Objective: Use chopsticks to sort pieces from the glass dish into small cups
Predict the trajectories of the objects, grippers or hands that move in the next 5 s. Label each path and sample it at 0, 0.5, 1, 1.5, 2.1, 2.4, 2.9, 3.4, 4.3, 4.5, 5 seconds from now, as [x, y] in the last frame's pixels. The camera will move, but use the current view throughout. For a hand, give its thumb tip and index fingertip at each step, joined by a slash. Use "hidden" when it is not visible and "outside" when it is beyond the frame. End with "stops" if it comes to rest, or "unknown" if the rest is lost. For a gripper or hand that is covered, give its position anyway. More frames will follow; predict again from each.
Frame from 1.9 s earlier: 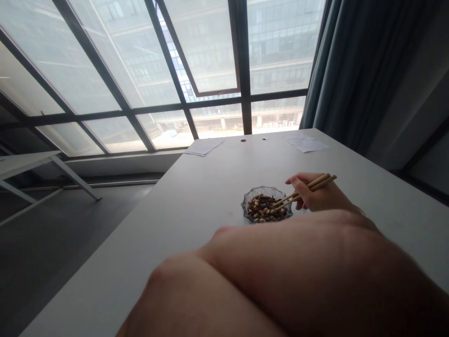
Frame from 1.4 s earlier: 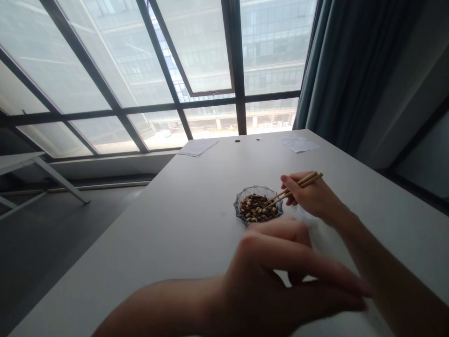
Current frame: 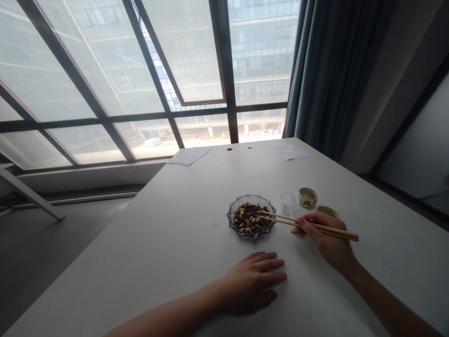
pair of wooden chopsticks: [307, 226] [299, 230] [330, 217] [362, 208] [302, 228] [294, 230] [296, 231] [350, 202] [301, 231] [295, 234] [296, 233]
small brown nut: hidden [262, 226] [275, 206] [300, 222] [300, 222] [300, 222] [300, 222] [300, 222] hidden hidden hidden
right hand: [297, 218]/[298, 223] [286, 221]/[286, 231] [320, 201]/[316, 210] [349, 191]/[346, 200] [299, 219]/[293, 226] [291, 228]/[286, 234] [294, 223]/[288, 232] [349, 189]/[344, 198] [295, 223]/[293, 233] [289, 226]/[290, 240] [291, 226]/[290, 238]

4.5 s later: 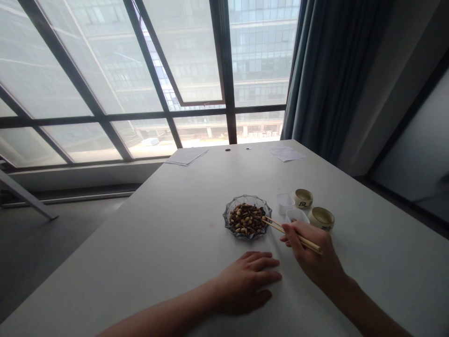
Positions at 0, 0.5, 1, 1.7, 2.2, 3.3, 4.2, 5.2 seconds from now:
right hand: [284, 226]/[284, 241] [286, 226]/[284, 238] [284, 228]/[283, 238] [282, 221]/[277, 230] [291, 217]/[286, 226] [283, 223]/[282, 234] [287, 222]/[280, 227] unknown

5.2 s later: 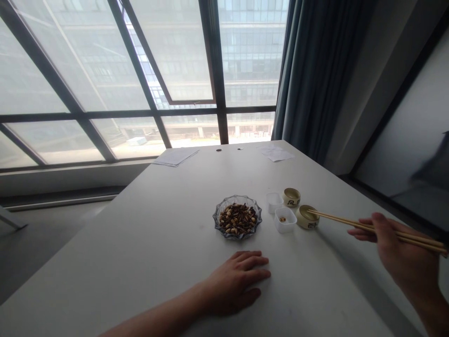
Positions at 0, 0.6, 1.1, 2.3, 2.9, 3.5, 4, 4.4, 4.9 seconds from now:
pair of wooden chopsticks: hidden [299, 204] [282, 218] [292, 214] [265, 238] [263, 238] [265, 239] [267, 244] [268, 243]

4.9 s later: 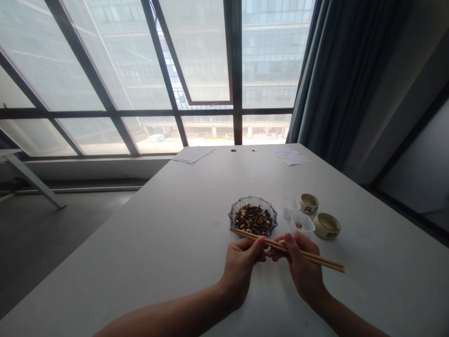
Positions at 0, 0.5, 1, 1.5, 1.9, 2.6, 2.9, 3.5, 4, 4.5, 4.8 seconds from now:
pair of wooden chopsticks: [286, 248] [286, 249] [288, 254] [304, 238] [309, 226] [295, 222] [292, 221] [293, 222] [292, 220] [289, 217] [287, 216]
left hand: [268, 238]/[269, 246] [265, 235]/[267, 245] [266, 239]/[270, 251] [274, 257]/[278, 257] [271, 262]/[283, 293] [277, 268]/[284, 290] stops
right hand: [285, 235]/[279, 248] [282, 237]/[285, 253] [282, 240]/[276, 250] [296, 223]/[287, 231] [295, 216]/[291, 223] [281, 217]/[282, 227] [278, 216]/[281, 226] [281, 216]/[279, 226] [279, 212]/[280, 223] [273, 210]/[276, 221] [272, 211]/[275, 220]

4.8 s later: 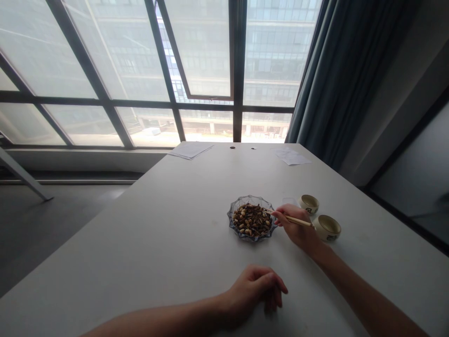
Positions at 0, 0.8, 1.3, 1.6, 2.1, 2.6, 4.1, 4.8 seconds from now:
pair of wooden chopsticks: [288, 217] [291, 219] [286, 216] [287, 218] [348, 231] [403, 254] [289, 215] [394, 232]
dark seed: hidden hidden hidden hidden [291, 199] [331, 213] hidden hidden
right hand: [273, 211]/[276, 220] [277, 213]/[280, 223] [273, 210]/[276, 222] [275, 210]/[277, 223] [325, 217]/[320, 226] [374, 234]/[369, 239] [276, 206]/[275, 215] [364, 212]/[361, 217]

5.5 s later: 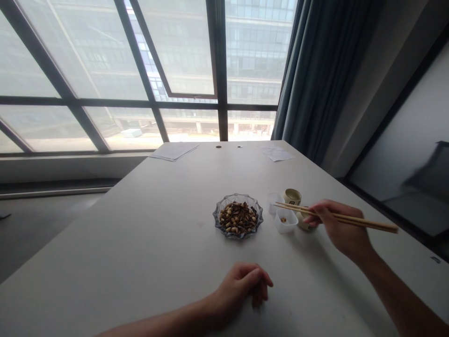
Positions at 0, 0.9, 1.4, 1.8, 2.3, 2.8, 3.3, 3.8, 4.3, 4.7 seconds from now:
pair of wooden chopsticks: [333, 216] [274, 212] [364, 219] [366, 231] [365, 232] [365, 233] [351, 236] [356, 234] [302, 222] [277, 221]
dark seed: hidden [248, 207] [299, 197] [308, 211] hidden hidden hidden hidden hidden hidden
right hand: [312, 204]/[309, 211] [260, 206]/[265, 220] [339, 205]/[336, 209] [342, 217]/[340, 222] [342, 219]/[341, 223] [341, 220]/[340, 224] [329, 226]/[328, 232] [333, 223]/[332, 228] [280, 214]/[282, 226] [262, 216]/[267, 228]

